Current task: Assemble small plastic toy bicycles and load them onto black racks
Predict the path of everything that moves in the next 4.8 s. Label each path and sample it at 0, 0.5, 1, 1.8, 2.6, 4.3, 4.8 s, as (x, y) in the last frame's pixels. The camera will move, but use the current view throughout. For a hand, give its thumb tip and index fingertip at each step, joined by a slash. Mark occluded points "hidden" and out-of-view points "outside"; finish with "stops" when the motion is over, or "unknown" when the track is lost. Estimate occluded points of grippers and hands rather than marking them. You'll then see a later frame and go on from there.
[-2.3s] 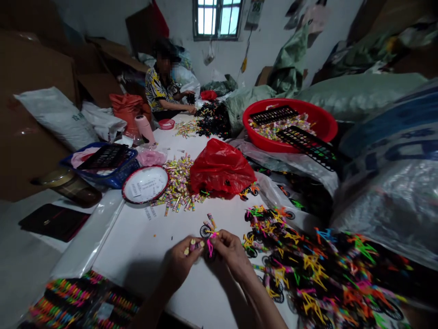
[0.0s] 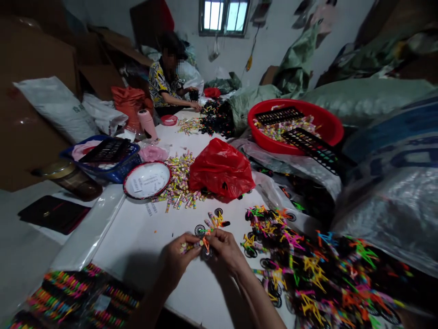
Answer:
orange toy bicycle: (205, 241) (210, 246) (296, 242) hidden hidden hidden hidden
yellow toy bicycle: (218, 219) (218, 219) (218, 219) (217, 237) (218, 247) hidden hidden
handful of small candy tubes: (188, 247) (194, 250) (179, 254) (197, 241) (197, 250) (199, 217) (187, 215)
small candy tube: (208, 224) (208, 224) (208, 224) (208, 224) (208, 224) (202, 216) hidden
left hand: (202, 248)/(200, 244) (204, 247)/(204, 246) (192, 234)/(192, 231) (208, 240)/(206, 239) (210, 252)/(208, 251) (204, 221)/(204, 218) (192, 216)/(190, 210)
right hand: (205, 233)/(209, 243) (210, 239)/(214, 248) (277, 227)/(277, 229) (213, 238)/(214, 242) (216, 243)/(219, 252) (209, 221)/(208, 220) (224, 165)/(223, 161)

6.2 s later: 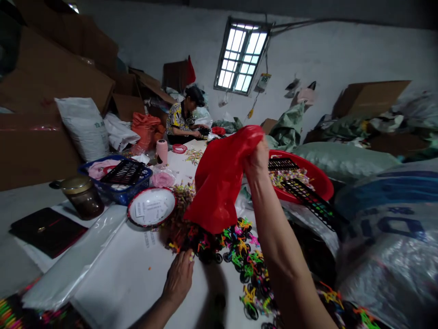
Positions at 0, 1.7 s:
red plastic bag: (220, 181) (233, 190)
right hand: (250, 132)/(246, 133) (238, 155)/(236, 154)

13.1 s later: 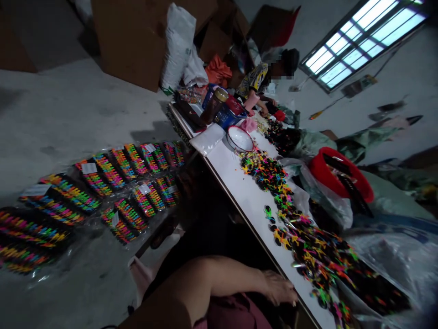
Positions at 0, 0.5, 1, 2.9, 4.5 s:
handful of small candy tubes: hidden hidden (265, 202) (274, 213) (267, 201)
green toy bicycle with blue hub: (272, 225) (272, 225) (272, 225) (270, 220) (271, 214)

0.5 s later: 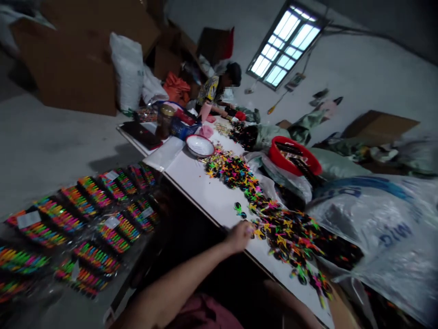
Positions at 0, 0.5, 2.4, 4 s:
handful of small candy tubes: hidden (229, 202) (238, 211) (231, 201)
left hand: (248, 232)/(254, 231) (237, 202)/(231, 202) (249, 212)/(241, 217) (240, 203)/(236, 203)

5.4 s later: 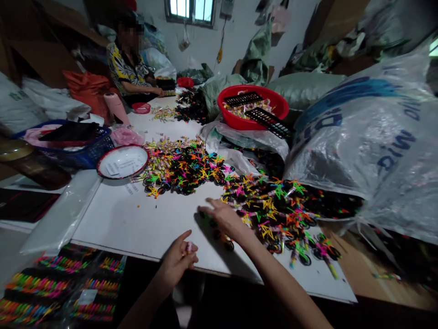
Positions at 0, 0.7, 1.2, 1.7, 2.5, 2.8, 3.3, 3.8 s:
handful of small candy tubes: (188, 248) (186, 228) (194, 243) hidden hidden hidden hidden hidden
green toy bicycle with blue hub: (222, 239) (197, 234) (203, 240) (197, 242) hidden hidden hidden hidden
yellow-orange toy bicycle: hidden hidden hidden hidden (179, 204) (186, 213) stops
left hand: (194, 248)/(189, 233) (191, 231)/(189, 225) (194, 242)/(194, 242) (197, 245)/(195, 252) (177, 193)/(175, 186) (171, 194)/(174, 190) (162, 183)/(158, 181) (166, 205)/(165, 204)
right hand: (223, 212)/(213, 209) (194, 244)/(195, 245) (202, 240)/(204, 247) (196, 241)/(201, 250) (200, 234)/(197, 225) (197, 220)/(193, 215) stops

